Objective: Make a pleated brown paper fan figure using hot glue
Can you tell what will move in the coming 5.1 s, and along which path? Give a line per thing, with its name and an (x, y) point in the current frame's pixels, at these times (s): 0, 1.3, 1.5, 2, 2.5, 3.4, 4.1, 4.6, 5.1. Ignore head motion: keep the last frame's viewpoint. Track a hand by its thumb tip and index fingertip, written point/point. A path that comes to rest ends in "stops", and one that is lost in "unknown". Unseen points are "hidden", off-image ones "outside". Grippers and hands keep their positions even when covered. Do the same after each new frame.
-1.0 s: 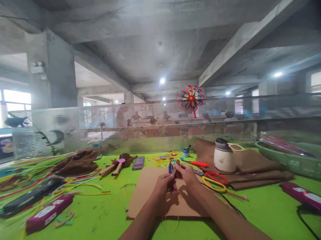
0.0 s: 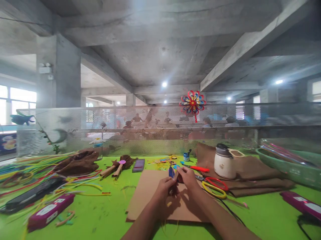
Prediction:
pleated brown paper fan: (175, 178) (176, 178) (179, 172) (186, 168) (175, 182) (162, 176) (164, 176) (161, 176) (166, 174)
thin yellow string: (171, 229) (171, 229) (171, 229) (171, 229) (171, 229) (173, 225) (174, 227) (174, 227) (177, 228)
left hand: (177, 182)/(177, 186) (173, 171)/(179, 182) (174, 171)/(178, 183) (174, 181)/(173, 182) (175, 169)/(178, 177) (157, 165)/(157, 167) (161, 167)/(159, 169) (141, 165)/(138, 163) (130, 164)/(131, 164)
right hand: (176, 166)/(179, 173) (177, 165)/(179, 170) (180, 164)/(181, 168) (186, 160)/(184, 164) (173, 171)/(174, 176) (165, 186)/(165, 189) (168, 185)/(168, 181) (169, 184)/(171, 191) (176, 181)/(178, 188)

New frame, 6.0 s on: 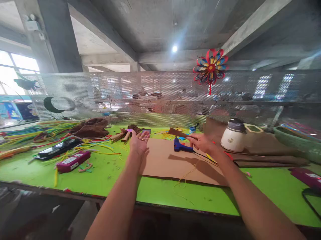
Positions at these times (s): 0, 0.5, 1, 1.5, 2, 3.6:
pleated brown paper fan: (179, 134) (173, 128) (168, 154) (176, 153) (165, 138) (157, 142)
thin yellow string: (185, 178) (182, 179) (182, 183) (181, 180) (177, 168) (176, 181)
left hand: (135, 132)/(142, 131) (163, 137)/(165, 134) (182, 146)/(182, 151) (184, 141)/(186, 147) (161, 129)/(163, 130) (154, 130)/(155, 131)
right hand: (187, 139)/(189, 144) (182, 136)/(181, 141) (184, 151)/(175, 150) (187, 139)/(181, 137) (177, 141)/(178, 145) (160, 160)/(158, 164)

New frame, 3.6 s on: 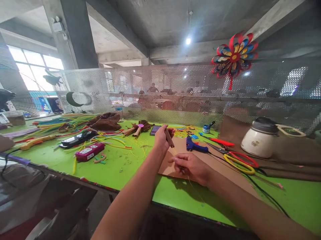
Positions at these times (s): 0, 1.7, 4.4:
pleated brown paper fan: (169, 138) (161, 142) (159, 131)
thin yellow string: (191, 183) (168, 157) (171, 191)
left hand: (166, 126)/(168, 126) (152, 129)/(155, 130) (161, 118)/(163, 118)
right hand: (173, 158)/(171, 162) (173, 171)/(179, 183) (195, 145)/(199, 155)

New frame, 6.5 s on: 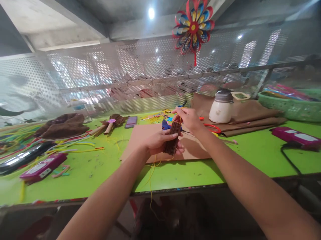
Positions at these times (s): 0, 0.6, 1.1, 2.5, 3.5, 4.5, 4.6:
pleated brown paper fan: (173, 137) (170, 137) (171, 139) (170, 135) (168, 130) (159, 125) (159, 125)
thin yellow string: (152, 173) (154, 172) (154, 170) (154, 168) (152, 168) (152, 166) (151, 169)
left hand: (178, 137)/(182, 136) (177, 132)/(176, 135) (179, 134)/(178, 140) (180, 135)/(174, 130) (174, 131)/(171, 136) (164, 129)/(159, 118) (163, 130)/(158, 117)
right hand: (176, 107)/(173, 114) (174, 111)/(174, 118) (177, 109)/(177, 116) (175, 106)/(172, 113) (185, 97)/(180, 109) (164, 123)/(173, 132) (166, 119)/(171, 125)

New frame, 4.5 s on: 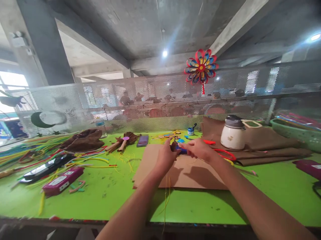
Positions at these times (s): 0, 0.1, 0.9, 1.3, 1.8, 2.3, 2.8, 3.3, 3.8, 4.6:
pleated brown paper fan: (174, 146) (174, 146) (179, 142) (190, 140) (189, 139) (183, 132) (175, 135) (177, 132) (177, 147) (161, 138)
thin yellow string: (168, 190) (167, 193) (165, 192) (161, 181) (163, 184) (167, 176) (169, 176) (177, 176) (171, 179) (164, 173)
left hand: (180, 150)/(174, 139) (179, 151)/(174, 138) (178, 152)/(176, 143) (176, 148)/(176, 152) (176, 150)/(176, 155) (173, 146)/(173, 147) (174, 143)/(178, 146) (155, 139)/(154, 131) (176, 144)/(179, 141) (166, 134)/(167, 134)
right hand: (181, 144)/(188, 154) (182, 141)/(186, 147) (194, 138)/(191, 137) (204, 134)/(201, 131) (205, 135)/(201, 132) (199, 134)/(197, 130) (191, 137)/(190, 133) (190, 134)/(190, 133) (180, 146)/(180, 145) (186, 138)/(185, 138)

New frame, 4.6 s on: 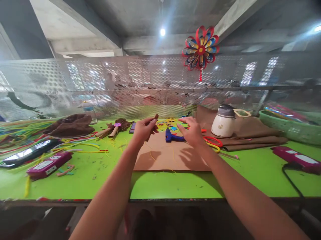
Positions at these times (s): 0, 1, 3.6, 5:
pleated brown paper fan: (152, 125) (157, 115) (150, 131) (161, 153)
thin yellow string: (153, 159) (154, 139) (139, 167) (145, 177)
left hand: (157, 121)/(158, 121) (159, 105)/(161, 106) (154, 128)/(159, 126) (166, 143)/(174, 150)
right hand: (176, 126)/(176, 125) (152, 147)/(151, 155) unknown

